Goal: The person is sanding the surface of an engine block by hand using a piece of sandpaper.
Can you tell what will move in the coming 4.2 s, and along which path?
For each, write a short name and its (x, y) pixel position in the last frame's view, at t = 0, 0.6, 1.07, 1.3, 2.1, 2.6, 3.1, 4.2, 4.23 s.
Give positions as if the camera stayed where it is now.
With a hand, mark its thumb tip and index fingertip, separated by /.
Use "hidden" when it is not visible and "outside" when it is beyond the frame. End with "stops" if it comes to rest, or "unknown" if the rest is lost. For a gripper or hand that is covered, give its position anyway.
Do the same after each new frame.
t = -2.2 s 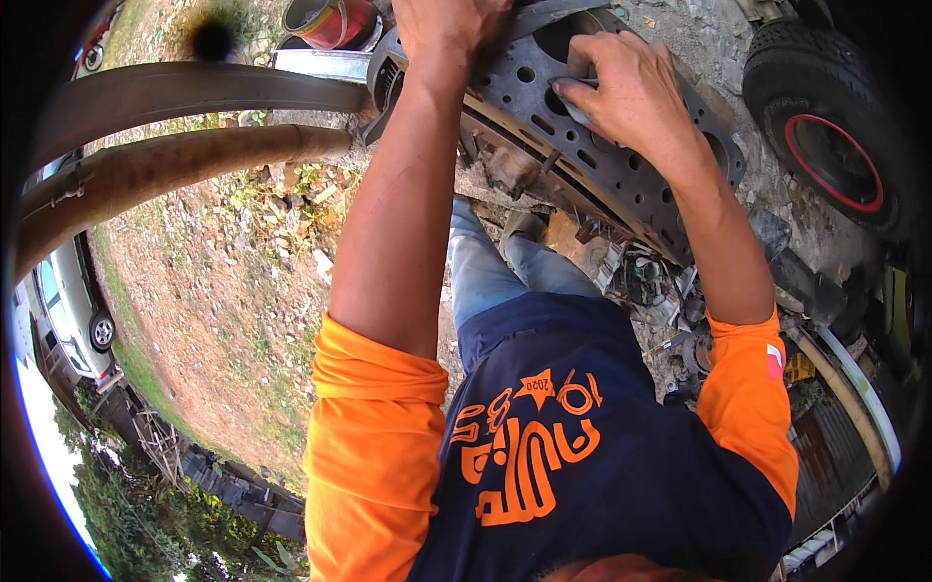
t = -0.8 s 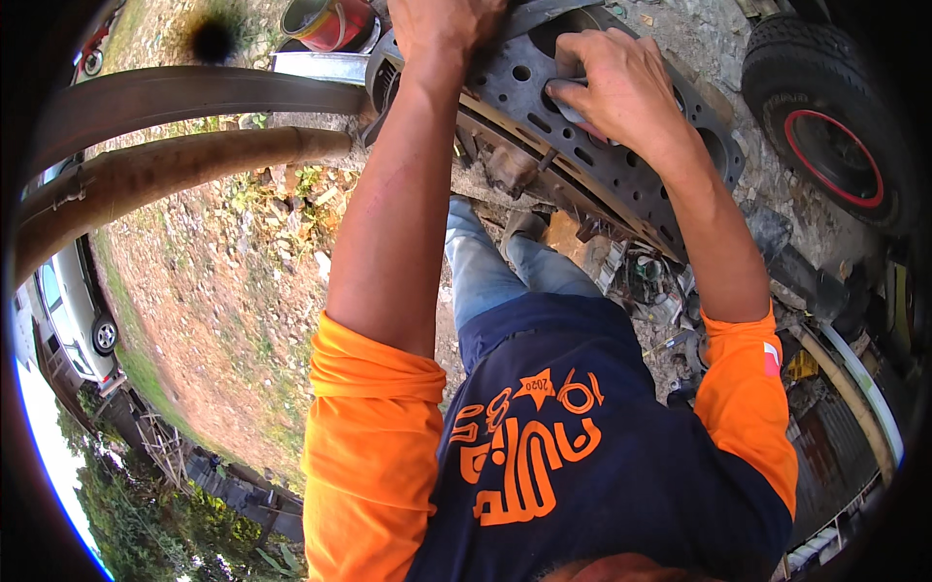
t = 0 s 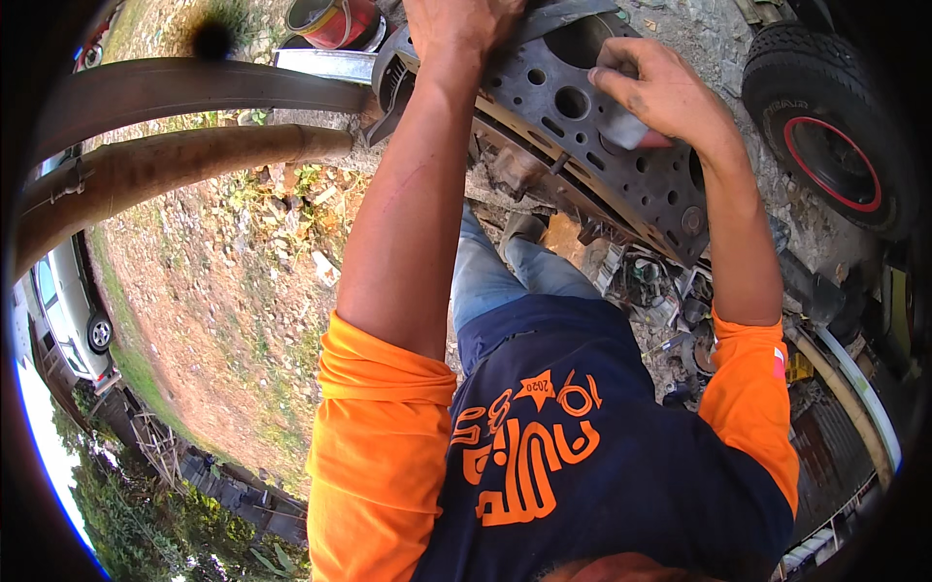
folded gray sandpaper piece: (623, 125) (627, 110) (597, 105) (586, 102) (582, 107) (583, 103) (592, 109) stops
right hand: (597, 79)/(602, 72) (604, 89)/(604, 63) (588, 89)/(596, 57) (580, 87)/(586, 59) (574, 89)/(582, 63) (575, 87)/(584, 63) (576, 84)/(587, 66) stops

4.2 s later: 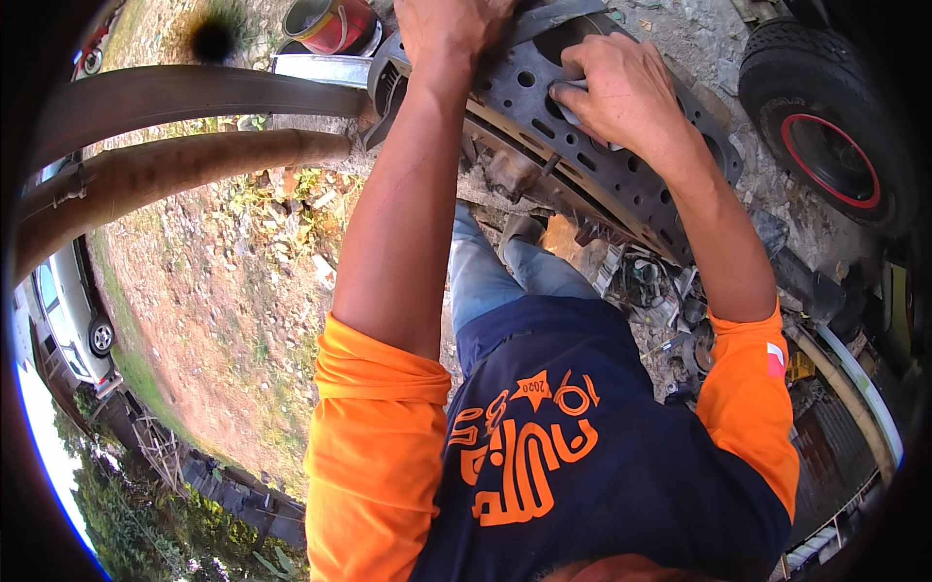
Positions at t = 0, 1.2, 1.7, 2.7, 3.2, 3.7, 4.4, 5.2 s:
right hand: (566, 84)/(581, 72) (572, 88)/(581, 72) (571, 89)/(583, 76) (552, 92)/(557, 69) (552, 102)/(561, 80) (553, 105)/(559, 81) (547, 98)/(551, 72) (566, 89)/(577, 66)

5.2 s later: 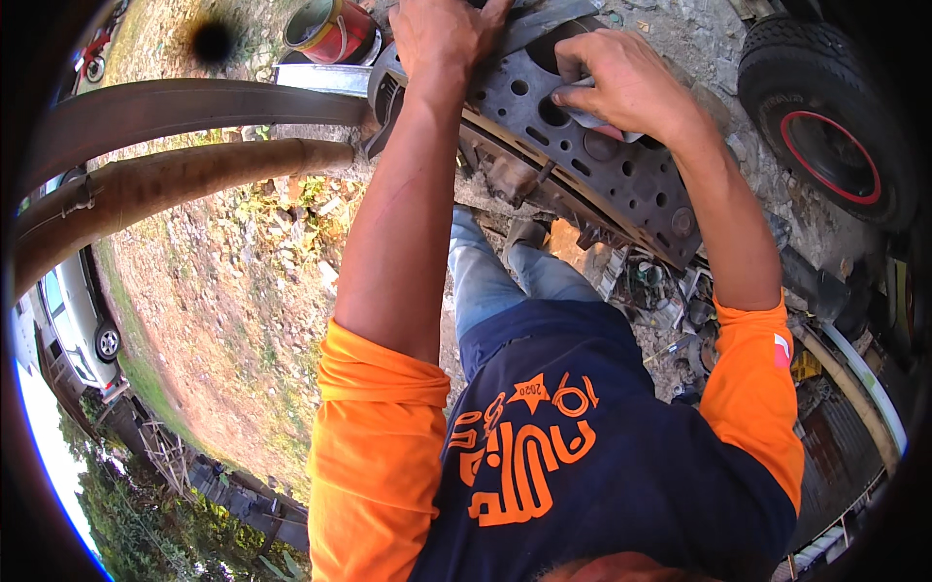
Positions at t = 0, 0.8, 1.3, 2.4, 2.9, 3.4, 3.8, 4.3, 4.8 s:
folded gray sandpaper piece: (588, 116) (593, 121) (594, 128) (596, 129) (592, 127) (576, 120) (559, 118) stops
right hand: (561, 95)/(572, 71) (571, 99)/(582, 84) (572, 102)/(590, 96) (572, 101)/(590, 95) (566, 103)/(587, 99) (554, 97)/(568, 81) (552, 86)/(558, 73) (549, 92)/(552, 78) (548, 102)/(548, 85)

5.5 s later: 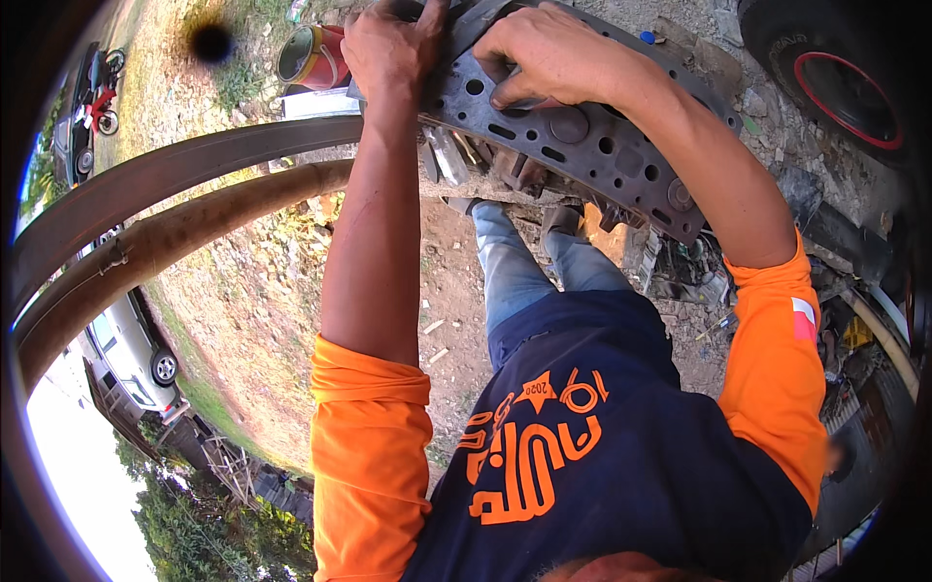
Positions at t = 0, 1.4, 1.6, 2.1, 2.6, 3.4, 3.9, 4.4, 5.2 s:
folded gray sandpaper piece: (527, 100) (554, 96) (547, 95) (543, 94) (542, 97) (545, 98) (543, 100) (550, 88) (533, 108)
right hand: (509, 98)/(512, 77) (533, 80)/(526, 53) (533, 81)/(532, 58) (529, 83)/(535, 61) (524, 86)/(531, 63) (520, 87)/(526, 61) (516, 92)/(523, 66) (519, 89)/(528, 60) (515, 110)/(525, 84)

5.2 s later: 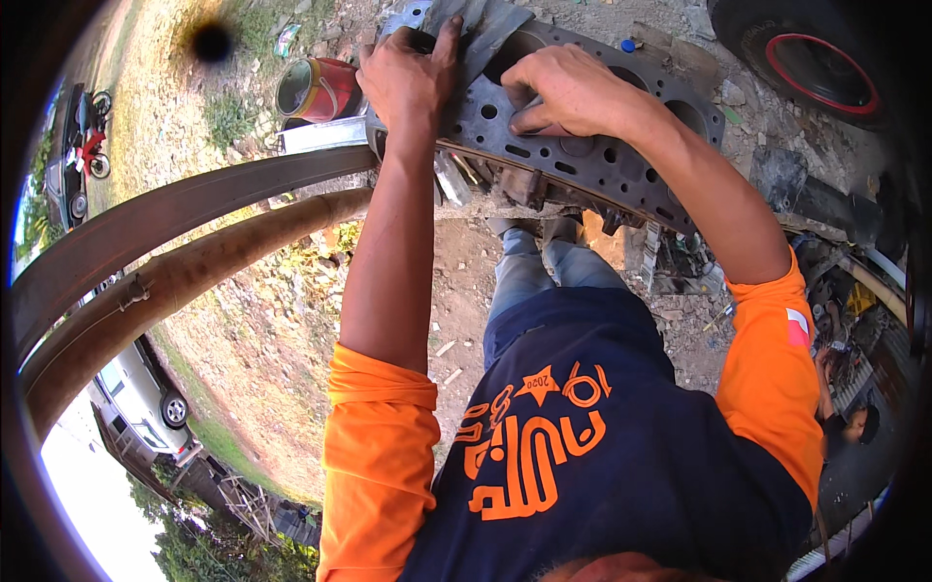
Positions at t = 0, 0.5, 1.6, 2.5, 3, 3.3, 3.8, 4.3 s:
folded gray sandpaper piece: (542, 125) (548, 135) (548, 140) (555, 137) (553, 133) (563, 138) (555, 130) (554, 126)
left hand: (461, 23)/(420, 37) (469, 30)/(435, 43) stops
right hand: (526, 128)/(532, 102) (547, 120)/(536, 106) (549, 166)/(533, 134) (554, 165)/(535, 134) (557, 162)/(538, 132) (559, 163)/(538, 136) stops

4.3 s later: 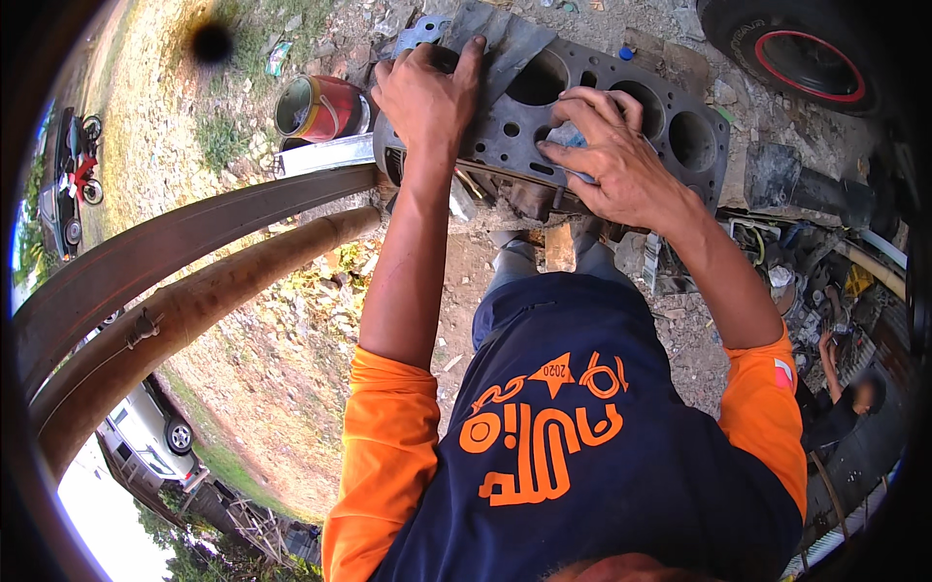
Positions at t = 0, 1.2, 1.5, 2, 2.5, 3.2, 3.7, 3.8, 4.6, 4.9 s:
right hand: (578, 179)/(551, 154) (583, 185)/(556, 159) (581, 177)/(556, 155) (580, 181)/(554, 156) (579, 174)/(556, 152) (583, 179)/(554, 154) (560, 185)/(545, 150) (554, 184)/(541, 147) (533, 188)/(541, 136) (528, 186)/(542, 134)

